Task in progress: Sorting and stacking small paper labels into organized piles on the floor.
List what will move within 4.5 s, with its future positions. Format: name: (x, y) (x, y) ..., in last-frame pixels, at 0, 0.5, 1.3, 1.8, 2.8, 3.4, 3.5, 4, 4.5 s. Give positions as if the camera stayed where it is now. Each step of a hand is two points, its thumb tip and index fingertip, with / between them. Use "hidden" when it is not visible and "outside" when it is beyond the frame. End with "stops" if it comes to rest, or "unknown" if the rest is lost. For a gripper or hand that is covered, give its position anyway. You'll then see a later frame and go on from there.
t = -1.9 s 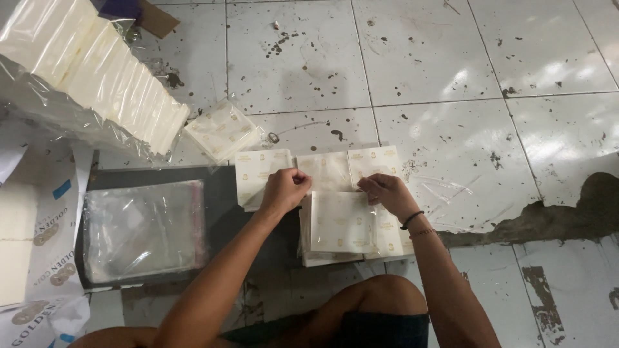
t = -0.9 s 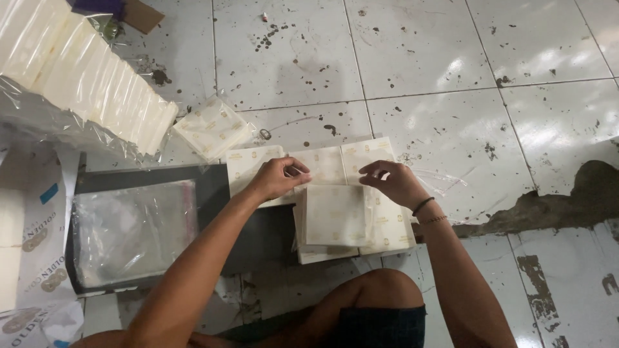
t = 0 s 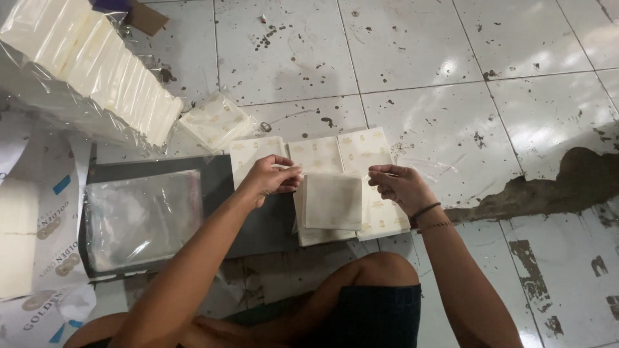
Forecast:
plastic-wrapped pack of labels: (333, 201) (333, 218) (319, 218) (270, 213) (208, 114) stops
clear plastic bag: hidden hidden hidden hidden (131, 224) (139, 226) (135, 227) (140, 223) (174, 215)
left hand: (301, 169)/(293, 166) (297, 209)/(287, 205) (285, 210)/(293, 213) (235, 217)/(241, 219) (188, 199)/(178, 184) (200, 242)/(193, 232) (190, 239)/(192, 237) (206, 245)/(195, 233) (203, 241)/(191, 228)
right hand: (373, 174)/(371, 170) (367, 213)/(366, 208) (340, 217)/(343, 218) (289, 211)/(294, 193) (326, 234)/(325, 226) (224, 244)/(228, 231) (203, 234)/(209, 227) (205, 207)/(211, 207) (226, 209)/(231, 207)

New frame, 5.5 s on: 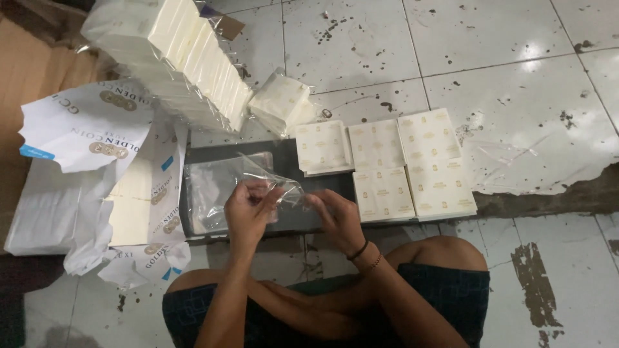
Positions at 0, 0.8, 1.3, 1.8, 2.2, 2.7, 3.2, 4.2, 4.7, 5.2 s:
clear plastic bag: (259, 184) (243, 195) (238, 188) (300, 188) stops
left hand: (280, 189)/(265, 187) (263, 198)/(232, 183) (266, 208)/(263, 197) (302, 217)/(293, 201) (373, 181)/(360, 189) (385, 183)/(349, 191) (377, 199)/(365, 186) (377, 208)/(358, 168) (361, 188)/(360, 182) (381, 214)/(360, 183)
right hand: (308, 196)/(305, 201) (286, 195)/(279, 189) (271, 197)/(266, 197) (376, 228)/(385, 233) (389, 206)/(398, 221) (391, 205)/(399, 220) (380, 240)/(381, 235) (387, 207)/(394, 179) (398, 189)/(402, 177) (387, 211)/(399, 184)

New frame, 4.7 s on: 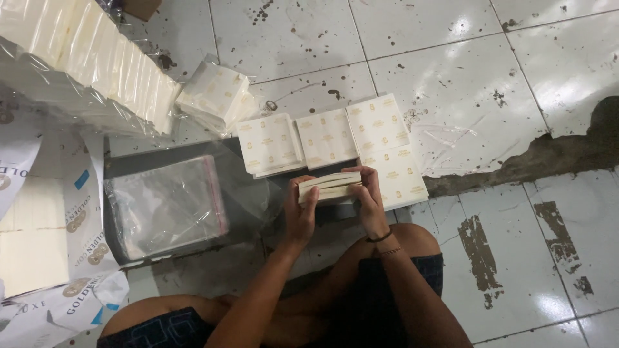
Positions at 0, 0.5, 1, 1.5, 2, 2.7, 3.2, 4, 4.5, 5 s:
stack of gold-printed paper labels: (330, 187) (330, 189) (333, 195) (332, 196) (331, 195) (335, 202) (320, 216) (321, 232) (296, 231) (287, 238)
left hand: (313, 188)/(313, 179) (337, 212)/(313, 179) (336, 209)/(314, 182) (337, 209)/(316, 185) (336, 205)/(316, 187) (338, 189)/(321, 188) (316, 194)/(307, 197) (251, 226)/(252, 220) (254, 221)/(253, 220) (259, 220)/(258, 214)
right hand: (352, 184)/(355, 170) (344, 206)/(352, 177) (338, 209)/(344, 180) (344, 208)/(345, 177) (344, 207)/(346, 176) (340, 200)/(346, 189) (321, 211)/(323, 209) (335, 226)/(334, 217) (304, 226)/(305, 219) (297, 230)/(301, 221)

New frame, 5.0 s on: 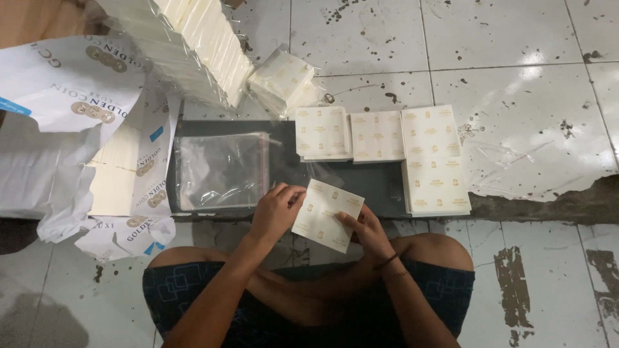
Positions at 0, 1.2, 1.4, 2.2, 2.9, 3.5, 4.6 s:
stack of gold-printed paper labels: (327, 216) (326, 195) (326, 194) (327, 182) (327, 193) (319, 179) (347, 176)
clear plastic bag: (290, 169) (319, 180) (327, 182) (332, 177) (337, 195) (318, 172) (348, 174)
left hand: (303, 195)/(303, 190) (327, 209)/(323, 202) (307, 181)/(251, 180) (326, 197)/(318, 192) (318, 192)/(307, 166) (312, 185)/(316, 172) (316, 172)/(321, 164)
right hand: (337, 210)/(341, 205) (337, 201)/(341, 196) (336, 197)/(341, 190) (344, 196)/(346, 185) (341, 204)/(343, 182) (360, 202)/(391, 158) (388, 161)/(383, 166)

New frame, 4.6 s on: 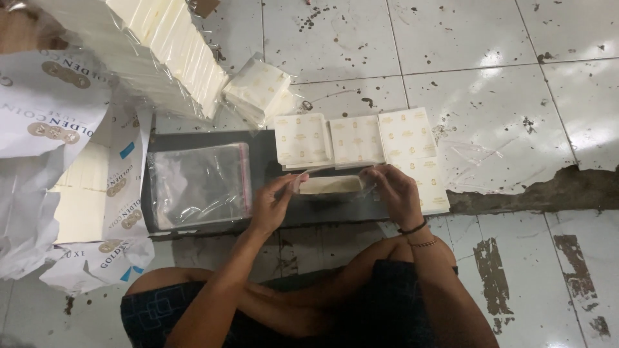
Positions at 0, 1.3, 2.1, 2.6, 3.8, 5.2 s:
stack of gold-printed paper labels: (330, 187) (319, 196) (331, 186) (330, 182) (331, 187) (330, 183)
left hand: (299, 184)/(304, 176) (281, 175)/(288, 166) (282, 174)/(292, 170) (305, 193)/(290, 155) (302, 186)/(301, 181) (297, 194)/(292, 168)
right hand: (369, 171)/(365, 175) (290, 166)/(295, 169) (560, 145)/(569, 136) (342, 191)/(347, 169) (362, 184)/(363, 183) (362, 192)/(367, 176)

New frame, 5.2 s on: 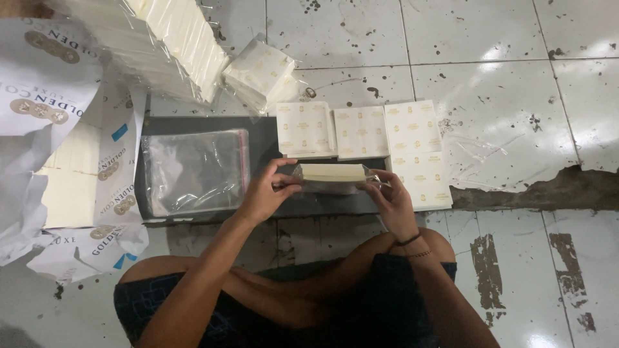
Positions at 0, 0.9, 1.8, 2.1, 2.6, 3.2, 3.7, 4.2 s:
stack of gold-printed paper labels: (333, 177) (333, 172) (323, 194) (317, 195) stops
clear plastic bag: (333, 177) (333, 172) (325, 191) (318, 193) stops
left hand: (298, 187)/(294, 161) (309, 178)/(301, 158) (302, 194)/(285, 181) (300, 195)/(278, 174) (283, 161)/(284, 167) (283, 183)/(281, 187) (283, 183)/(280, 187) (284, 188)/(283, 184)
right hand: (366, 188)/(371, 171) (360, 177)/(367, 161) (363, 175)/(361, 182) (357, 174)/(355, 181) (356, 164)/(355, 176) (353, 182)/(352, 187) (355, 193)/(359, 193) (348, 193)/(359, 185)

